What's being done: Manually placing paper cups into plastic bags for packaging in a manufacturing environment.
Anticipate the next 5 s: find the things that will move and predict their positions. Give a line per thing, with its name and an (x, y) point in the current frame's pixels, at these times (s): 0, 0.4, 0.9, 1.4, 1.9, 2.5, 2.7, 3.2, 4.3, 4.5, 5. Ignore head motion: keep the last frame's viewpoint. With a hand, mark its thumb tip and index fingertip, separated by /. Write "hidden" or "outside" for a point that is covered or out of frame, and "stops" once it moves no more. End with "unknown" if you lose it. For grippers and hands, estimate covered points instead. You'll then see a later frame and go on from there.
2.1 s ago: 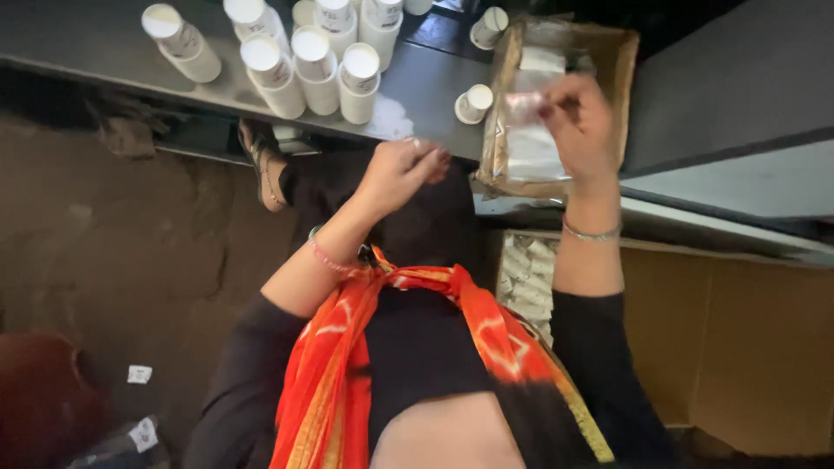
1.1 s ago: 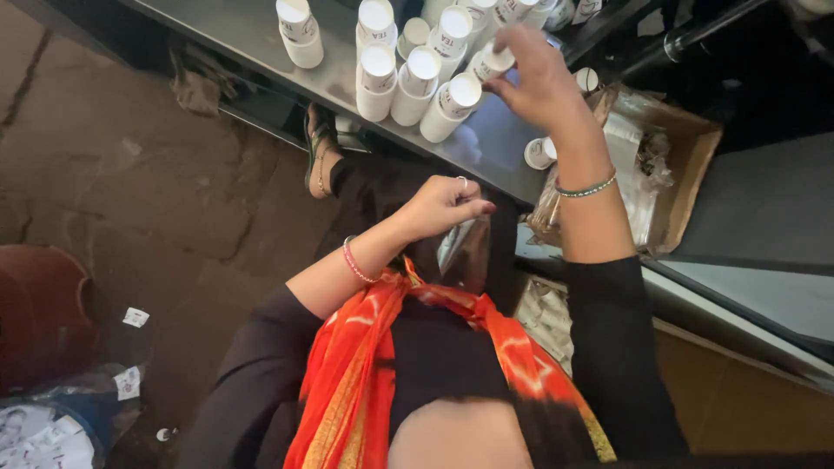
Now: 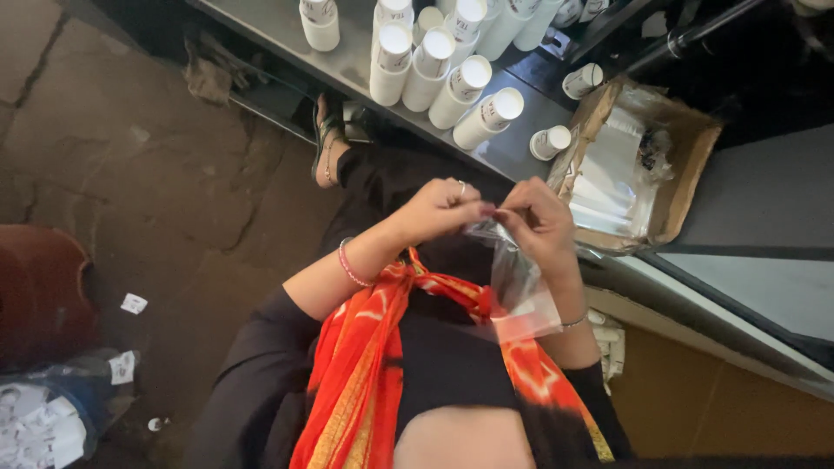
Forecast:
clear plastic bag: (517, 276) (535, 223) (504, 104) (479, 214) (544, 255) hidden hidden hidden hidden hidden hidden
short stack of white paper cups: (487, 120) (487, 120) (487, 123) (478, 219) (544, 254) hidden hidden hidden hidden hidden hidden
small shiny candy wrapper: hidden hidden hidden hidden hidden hidden (676, 146) (446, 230) (425, 219) stops
left hand: (485, 208)/(470, 223) (487, 172)/(478, 176) (462, 123)/(460, 126) (482, 121)/(485, 116) (528, 222)/(532, 213) (465, 189)/(468, 193) (452, 193)/(456, 199) (444, 229)/(447, 228) (420, 221)/(424, 211) (420, 219)/(423, 211) (416, 215)/(419, 211)
right hand: (496, 211)/(503, 214) (506, 141)/(511, 147) (494, 105)/(492, 96) (496, 145)/(495, 139) (558, 258)/(572, 246) (654, 158)/(653, 155) (681, 154)/(679, 151) (454, 236)/(449, 231) (437, 227)/(435, 216) (437, 227)/(440, 221) (439, 217)/(439, 216)

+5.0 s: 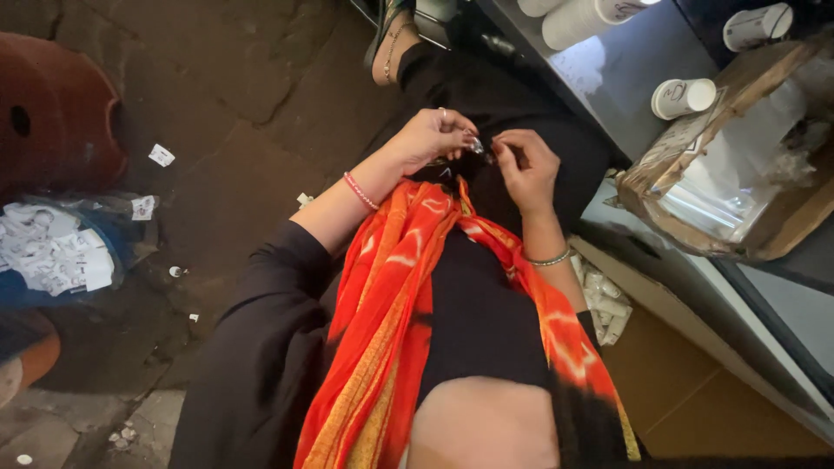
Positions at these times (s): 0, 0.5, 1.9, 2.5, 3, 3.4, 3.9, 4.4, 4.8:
small shiny candy wrapper: (477, 146) (477, 143) (476, 156) (471, 156) (471, 157) (470, 162) (466, 155) (462, 150) (461, 144)
left hand: (469, 135)/(474, 131) (474, 137)/(479, 131) (468, 158)/(469, 159) (468, 151)/(465, 155) (474, 153)/(467, 163) (469, 153)/(465, 163) (463, 147)/(460, 156) (460, 157)/(466, 156) (465, 152)/(462, 150)
right hand: (500, 146)/(502, 145) (482, 153)/(485, 144) (482, 154)/(490, 146) (474, 156)/(480, 141) (476, 156)/(483, 149) (477, 158)/(483, 150) (471, 156)/(474, 139) (478, 155)/(479, 139) (476, 148)/(476, 133)

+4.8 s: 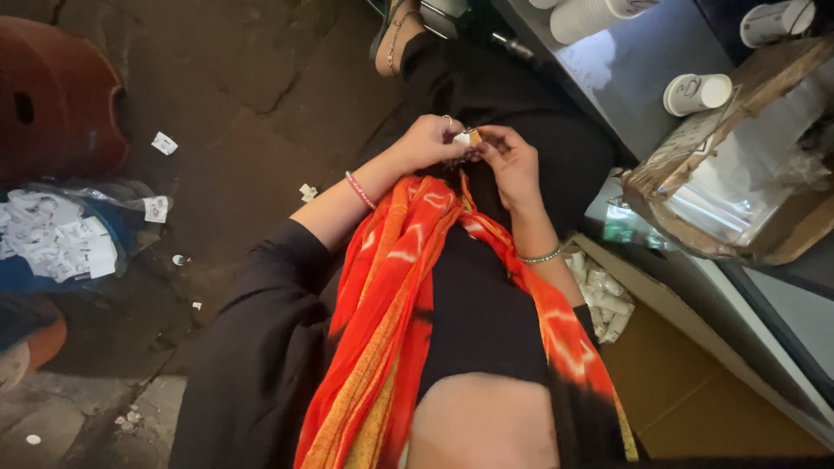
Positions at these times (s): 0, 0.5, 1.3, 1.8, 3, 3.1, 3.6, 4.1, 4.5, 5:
small shiny candy wrapper: (463, 139) (450, 144) (450, 147) (415, 119) hidden hidden hidden hidden hidden hidden
left hand: (467, 148)/(463, 146) (457, 148)/(459, 148) (451, 144)/(452, 150) (409, 121)/(411, 116) (433, 130)/(439, 124) (432, 128)/(441, 127) (320, 116)/(316, 110) (79, 181)/(95, 179) (360, 89)/(364, 81) (499, 49)/(491, 55)
right hand: (478, 144)/(479, 130) (464, 155)/(471, 130) (470, 151)/(464, 141) (477, 148)/(466, 142) (556, 316)/(596, 305) (559, 337)/(597, 349) (378, 263)/(369, 257) (454, 150)/(440, 138) (474, 143)/(463, 134) (497, 202)/(487, 199)

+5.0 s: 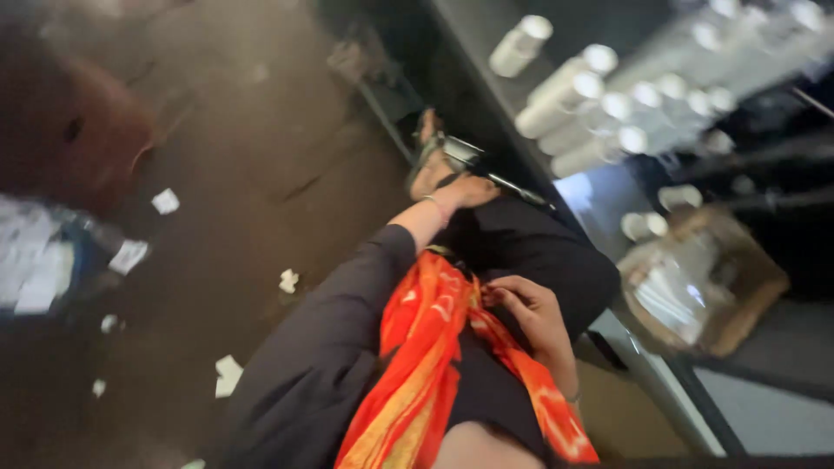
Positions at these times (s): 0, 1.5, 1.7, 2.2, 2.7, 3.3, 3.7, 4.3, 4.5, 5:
long stack of white paper tea cups: hidden outside outside (587, 253) (652, 281) (663, 270) (656, 252) (666, 247) (662, 240) (750, 270)
left hand: (502, 196)/(493, 198) (490, 172)/(496, 175) (574, 150)/(572, 151) (587, 177)/(586, 177) (582, 274)/(592, 246) (563, 235)/(565, 233) (632, 191)/(635, 180) (603, 219)/(593, 212) (589, 235)/(575, 239) (628, 243)/(610, 250)

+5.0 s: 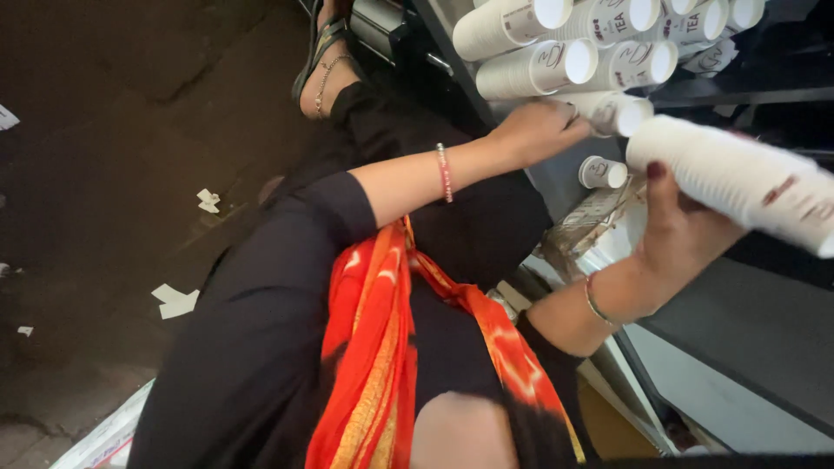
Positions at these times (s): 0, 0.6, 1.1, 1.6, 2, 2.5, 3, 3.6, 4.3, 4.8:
long stack of white paper tea cups: (736, 180) (560, 115) (544, 104) (540, 94) (627, 26) (627, 26) (627, 26) (627, 26) hidden hidden
few nested white paper tea cups: hidden hidden hidden hidden (554, 151) (497, 151) (509, 151) (631, 134) (617, 79) (609, 82)
medium stack of white paper tea cups: hidden hidden hidden hidden hidden hidden hidden (549, 129) (550, 76) (552, 77)
left hand: (585, 127)/(563, 134) (482, 97)/(470, 98) (519, 120)/(495, 130) (521, 116)/(499, 132) (536, 118)/(523, 113) unknown
right hand: (652, 161)/(737, 149) (505, 126)/(534, 107) (552, 136)/(602, 94) (561, 112)/(613, 91) (545, 165)/(591, 139) (489, 165)/(514, 136) (503, 163)/(526, 134) (608, 156)/(660, 114) (557, 89)/(624, 55) (549, 89)/(609, 58)

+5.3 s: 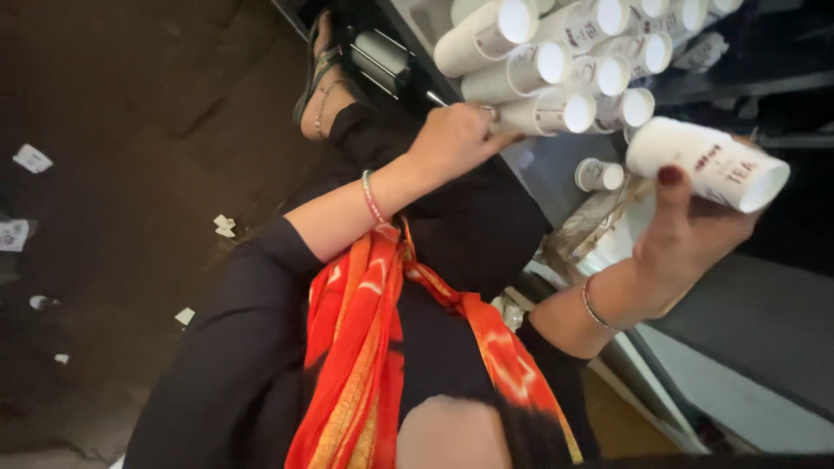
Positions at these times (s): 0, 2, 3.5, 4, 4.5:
few nested white paper tea cups: (736, 176) (592, 182) hidden hidden hidden
medium stack of white paper tea cups: (541, 113) (647, 113) stops
right hand: (660, 166)/(727, 139) (566, 189)/(607, 169) (654, 185)/(673, 174) (577, 162)/(583, 156) (567, 164)/(573, 157)

